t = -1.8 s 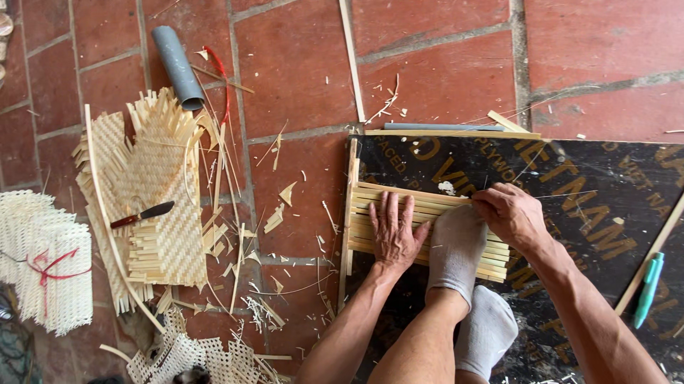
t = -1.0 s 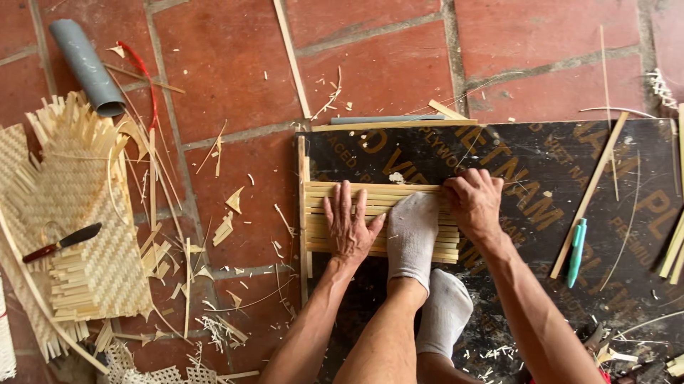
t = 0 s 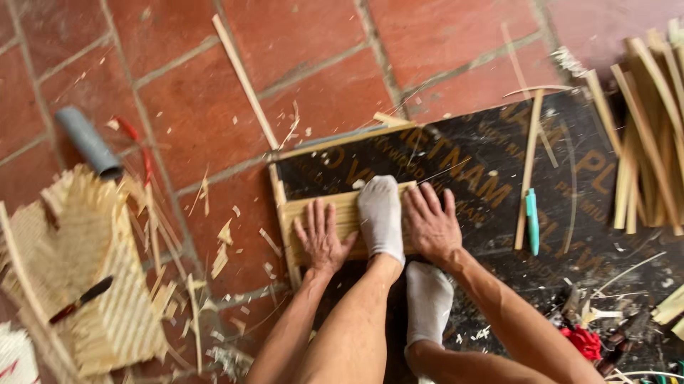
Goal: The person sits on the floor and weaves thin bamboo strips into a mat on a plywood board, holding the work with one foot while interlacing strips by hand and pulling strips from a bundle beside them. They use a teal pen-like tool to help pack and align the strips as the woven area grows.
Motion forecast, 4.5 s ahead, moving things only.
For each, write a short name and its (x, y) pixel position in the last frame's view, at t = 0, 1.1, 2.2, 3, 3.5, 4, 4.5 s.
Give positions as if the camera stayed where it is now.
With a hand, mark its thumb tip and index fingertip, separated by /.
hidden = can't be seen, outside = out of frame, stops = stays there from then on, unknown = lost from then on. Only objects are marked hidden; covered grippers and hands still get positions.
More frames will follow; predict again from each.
thin bamboo strip: hidden (600, 106) (349, 186) (346, 197) (346, 197) (346, 197) hidden
tan bamboo strip: hidden hidden hidden hidden outside (564, 112) (341, 185)
left hand: (354, 231)/(328, 202) (347, 220)/(324, 202) (355, 218)/(318, 197) (339, 224)/(308, 205) (338, 218)/(306, 202) (343, 212)/(312, 197) (345, 209)/(312, 196)
right hand: (407, 223)/(407, 194) (614, 187)/(607, 191) (411, 175)/(409, 172) (652, 196)/(668, 200) outside (587, 183)/(585, 182) (383, 176)/(380, 175)

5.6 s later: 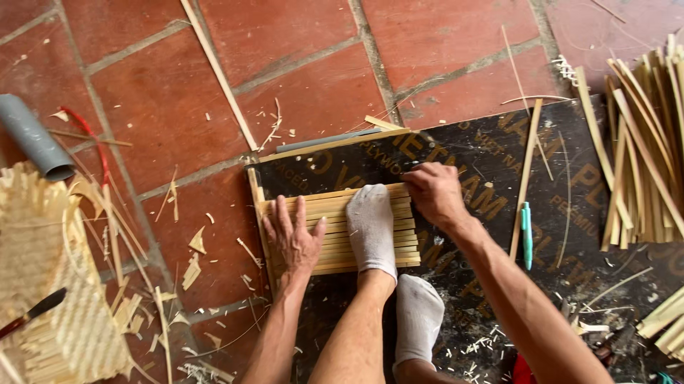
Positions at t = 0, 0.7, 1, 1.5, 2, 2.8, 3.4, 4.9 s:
long bamboo strip: (526, 179) (526, 179) (526, 179) (526, 179) (526, 179) (526, 179) (526, 179) (417, 209)
pale bamboo strip: (333, 145) (340, 166) (343, 173) (337, 174) (340, 177) (332, 186) (320, 182) hidden
left hand: (324, 219)/(300, 196) (324, 208)/(299, 192) (327, 204)/(301, 188) (329, 205)/(302, 188) (331, 208)/(304, 188) (318, 209)/(297, 186) (335, 247)/(312, 216) (376, 212)/(377, 193)
right hand: (403, 183)/(404, 177) (395, 151)/(390, 150) (399, 160)/(398, 155) (384, 164)/(384, 158) (388, 168)/(387, 165) (393, 210)/(383, 181) (389, 205)/(383, 173) (424, 288)/(422, 283)

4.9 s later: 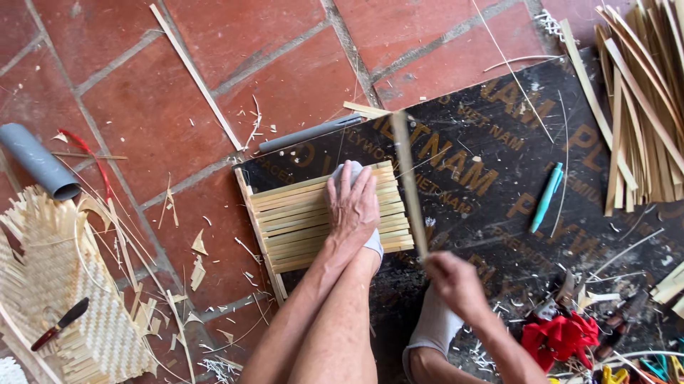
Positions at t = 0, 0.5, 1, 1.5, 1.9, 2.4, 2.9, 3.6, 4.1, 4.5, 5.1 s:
teal pen: (546, 197) (546, 197) (546, 197) (546, 197) (546, 197) (546, 197) (546, 197) (543, 190) (408, 183) (407, 196) (414, 218)
long bamboo strip: (410, 187) (380, 208) (381, 207) (381, 208) (382, 209) (381, 208) (382, 208) (387, 207) stops
left hand: (373, 194)/(372, 175) (377, 206)/(369, 167) (378, 209)/(369, 167) (378, 219)/(368, 166) (378, 220)/(366, 165) (379, 219)/(367, 165) (381, 229)/(366, 165) (388, 227)/(370, 157) (382, 214)/(371, 159) (379, 208)/(372, 156) (384, 215)/(373, 159)
right hand: (430, 267)/(427, 262) (397, 279)/(402, 277) (395, 280)/(404, 280) (399, 279)/(404, 279) (399, 279)/(405, 280) (400, 277)/(406, 279) (400, 277)/(406, 278) (525, 204)/(541, 199) (397, 182)/(398, 171) (399, 199)/(401, 186) (406, 220)/(410, 226)

